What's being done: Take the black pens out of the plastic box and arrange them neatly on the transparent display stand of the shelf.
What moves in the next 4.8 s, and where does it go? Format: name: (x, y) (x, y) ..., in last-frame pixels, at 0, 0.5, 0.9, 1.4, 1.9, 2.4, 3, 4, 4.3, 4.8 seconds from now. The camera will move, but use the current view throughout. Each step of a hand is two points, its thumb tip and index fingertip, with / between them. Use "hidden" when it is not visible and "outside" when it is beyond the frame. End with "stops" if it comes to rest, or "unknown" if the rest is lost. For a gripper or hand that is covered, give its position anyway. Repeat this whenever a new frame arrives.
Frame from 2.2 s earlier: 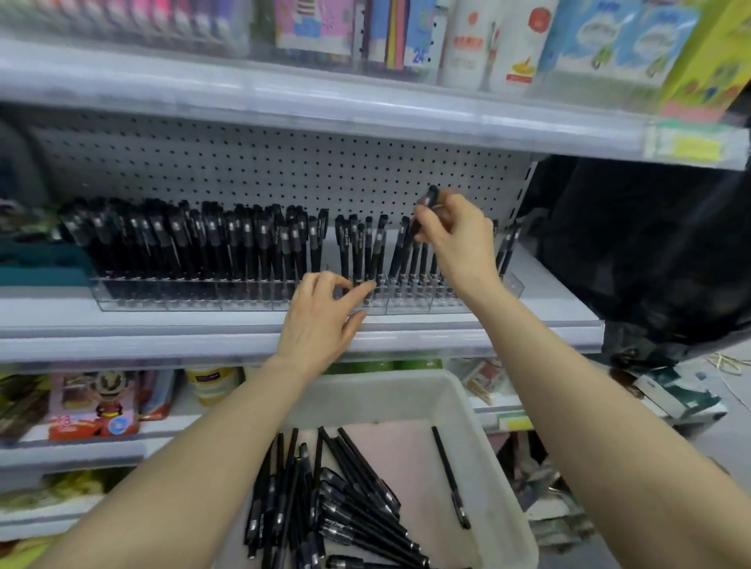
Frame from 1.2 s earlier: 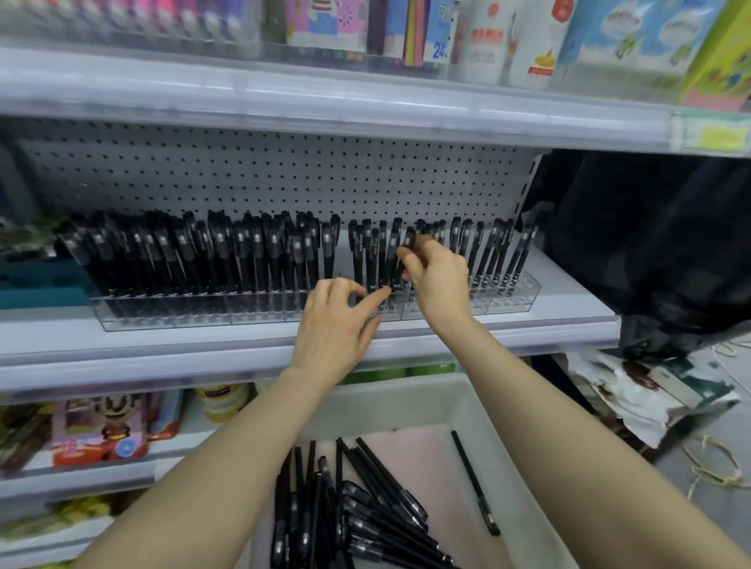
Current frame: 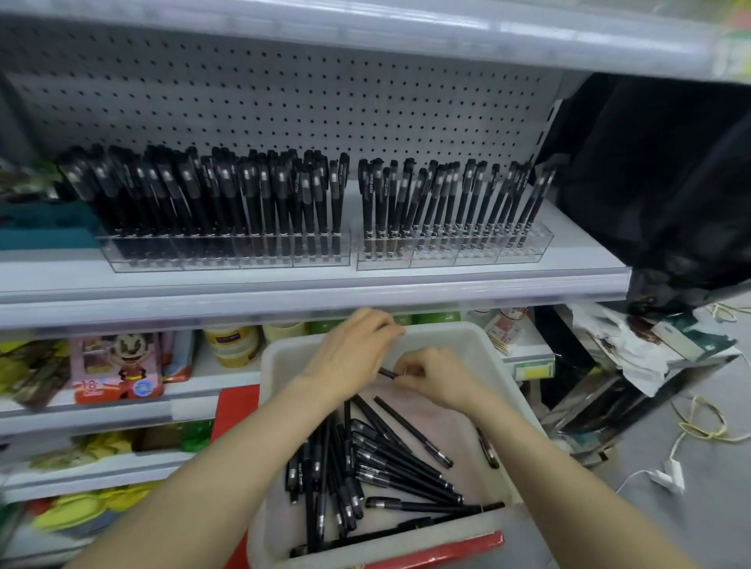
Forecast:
black pen: (391, 375) (421, 319) (465, 221) (441, 175) (428, 201) hidden hidden hidden hidden hidden
black pen: (483, 443) (483, 443) (483, 443) (483, 443) (483, 443) (483, 443) (467, 434) (427, 306) (482, 193) (435, 202)
left hand: (385, 345)/(400, 330) (382, 336)/(388, 329) (412, 274)/(413, 242) (396, 262)/(398, 228) (391, 258)/(399, 229) (391, 256)/(398, 228) (396, 319)/(410, 295) (414, 300)/(411, 288) (393, 258)/(392, 224) (382, 257)/(389, 228)
right hand: (395, 379)/(396, 377) (435, 315)/(445, 307) (475, 208)/(470, 208) (439, 169)/(439, 178) (424, 208)/(427, 207) (454, 369)/(454, 368) (456, 386)/(453, 384) (426, 316)/(424, 310) (476, 203)/(465, 204) (430, 213)/(434, 219)

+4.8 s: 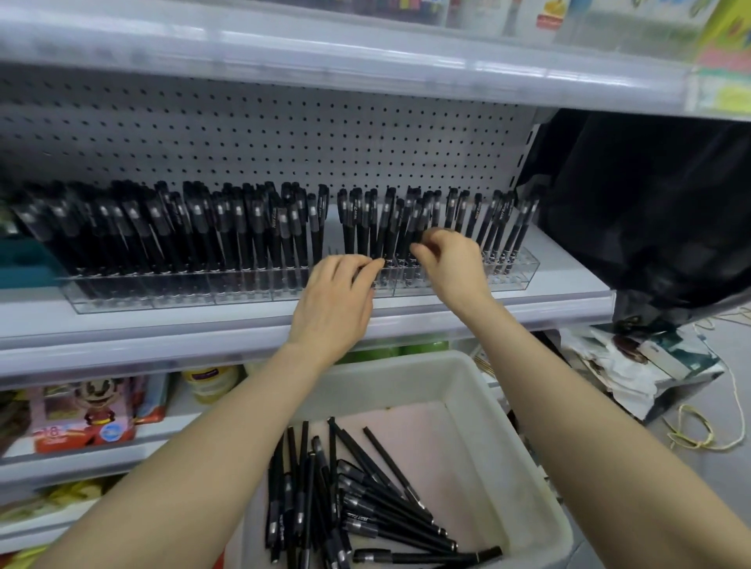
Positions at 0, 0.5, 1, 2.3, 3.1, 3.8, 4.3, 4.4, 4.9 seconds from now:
black pen: (395, 472) (395, 472) (394, 471) (431, 284) (432, 228) (432, 228) hidden hidden hidden
black pen: hidden hidden hidden (367, 461) (367, 461) (367, 461) (404, 462) (409, 467) (422, 320)
left hand: (366, 288)/(372, 259) (363, 288)/(371, 256) (362, 290)/(372, 257) (417, 289)/(413, 256) (368, 289)/(379, 258) (363, 291)/(378, 259) (362, 292)/(378, 258) (363, 293)/(380, 258) (406, 328)/(411, 311)
right hand: (414, 242)/(418, 248) (424, 256)/(425, 251) (375, 444)/(388, 435) (438, 291)/(445, 284) (427, 240)/(433, 251) (366, 437)/(376, 430) (396, 452)/(396, 435) (400, 451)/(401, 434) (431, 326)/(429, 318)

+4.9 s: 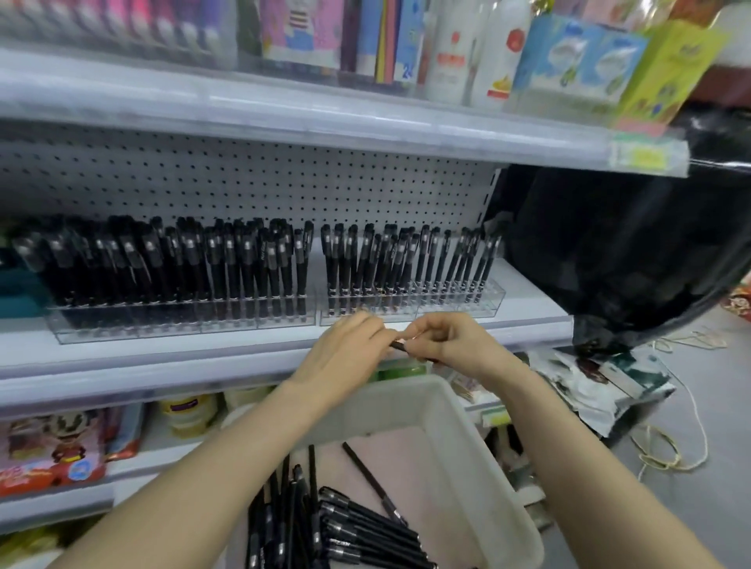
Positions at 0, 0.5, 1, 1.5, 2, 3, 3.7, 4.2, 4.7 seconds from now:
black pen: (400, 344) (448, 271) (423, 259) (420, 257) hidden hidden hidden hidden hidden
black pen: (374, 483) (374, 483) (374, 483) (374, 483) (375, 480) (444, 298) (432, 258) hidden hidden
black pen: hidden hidden hidden (370, 510) (370, 510) (370, 510) (370, 510) (370, 510) (375, 486)
left hand: (385, 352)/(389, 336) (389, 316)/(379, 287) (363, 312)/(363, 286) (349, 313)/(362, 285) (346, 315)/(362, 284) (397, 326)/(400, 306) (346, 316)/(375, 286) stops
right hand: (408, 349)/(406, 343) (459, 259)/(454, 272) (419, 259)/(420, 264) (417, 311)/(416, 298) (373, 475)/(381, 465) (451, 288)/(451, 297) (429, 260)/(429, 261) (390, 372)/(388, 368) (349, 481)/(357, 471)

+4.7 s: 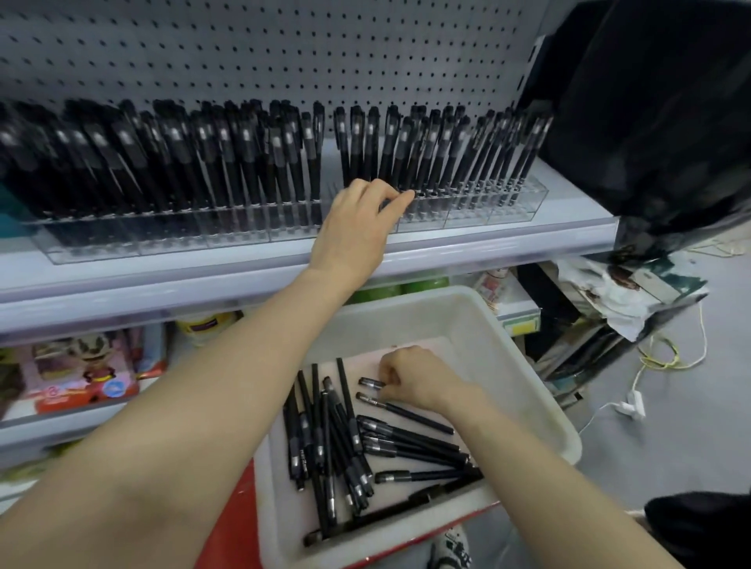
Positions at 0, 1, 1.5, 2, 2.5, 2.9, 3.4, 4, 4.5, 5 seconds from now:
black pen: (405, 394) (517, 131) (486, 158) hidden hidden hidden hidden hidden hidden hidden
black pen: (405, 413) (405, 413) (405, 413) (405, 413) (413, 391) (503, 273) (615, 87) (551, 133) hidden hidden
black pen: hidden hidden hidden hidden hidden hidden hidden hidden (358, 406) (404, 409)
left hand: (363, 227)/(398, 189) (367, 229)/(400, 191) (367, 228)/(399, 191) (369, 224)/(399, 189) (369, 224)/(400, 188) (371, 225)/(401, 186) (424, 223)/(440, 187) (426, 216)/(439, 186) (384, 228)/(403, 190) (381, 234)/(402, 195)
right hand: (379, 390)/(385, 382) (530, 119)/(535, 119) (477, 147)/(480, 157) (416, 295)/(417, 293) (398, 388)/(398, 383) (472, 273)/(474, 275) (531, 117)/(527, 119) (489, 160)/(486, 161) (441, 277)/(430, 271) (386, 384)/(381, 384)

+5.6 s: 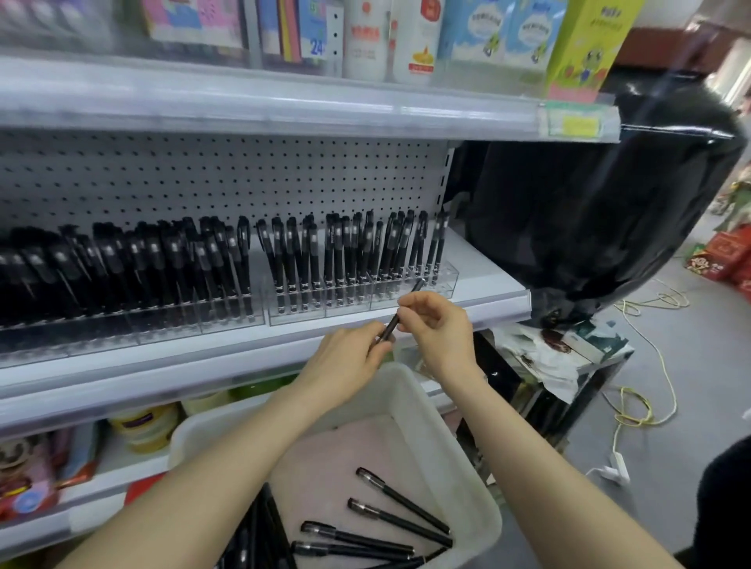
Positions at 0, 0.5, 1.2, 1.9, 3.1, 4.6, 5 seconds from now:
black pen: (397, 317) (447, 255) (417, 241) hidden hidden hidden hidden
black pen: (402, 500) (402, 500) (402, 500) (402, 500) (450, 220) hidden hidden
black pen: (399, 522) (399, 522) (399, 522) (399, 522) (399, 522) (397, 519) (380, 449)
left hand: (389, 341)/(386, 341) (365, 290)/(361, 263) (327, 307)/(336, 279) (318, 308)/(337, 277) (362, 306)/(374, 274) stops
right hand: (404, 312)/(401, 305) (442, 257)/(441, 252) (409, 256)/(411, 260) (361, 455)/(367, 445) (456, 206)/(455, 206) (365, 527)/(369, 498) (363, 429)/(367, 418)

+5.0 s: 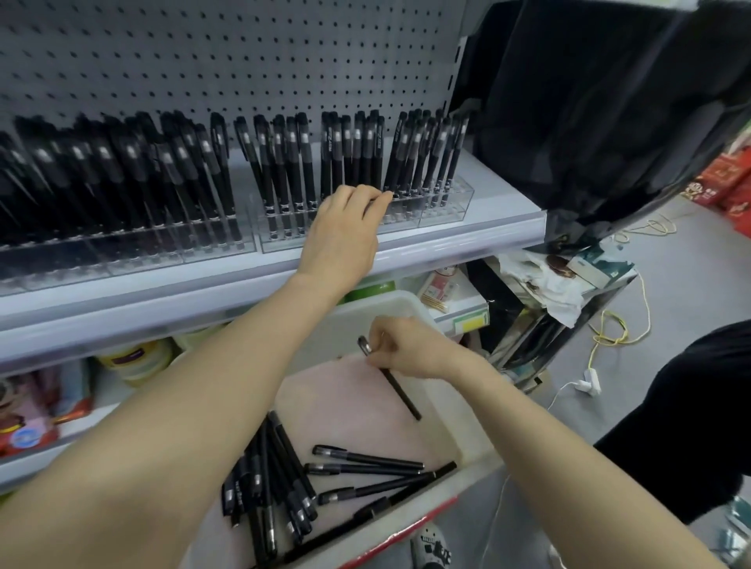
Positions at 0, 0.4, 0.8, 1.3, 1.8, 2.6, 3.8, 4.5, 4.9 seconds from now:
black pen: (390, 378) (457, 190) (467, 131) (453, 159) hidden hidden hidden hidden hidden
pile of black pens: (278, 485) (278, 485) (278, 485) (278, 485) (278, 485) (284, 490) (356, 395) (388, 400) (388, 400)
black pen: hidden hidden hidden hidden hidden hidden hidden (352, 353) (363, 318)
left hand: (360, 229)/(378, 192) (362, 230)/(379, 191) (362, 231)/(379, 191) (363, 229)/(380, 191) (313, 240)/(325, 204) (258, 342)/(278, 314) (262, 357)/(294, 319) (302, 327)/(312, 297) (342, 291)/(354, 274)
right hand: (370, 359)/(374, 348) (467, 156)/(470, 159) (477, 104)/(479, 107) (446, 143)/(445, 150) (428, 202)/(439, 174) (258, 475)/(245, 453) (280, 450)/(247, 450) (379, 363)/(367, 359) (372, 339)/(375, 334)

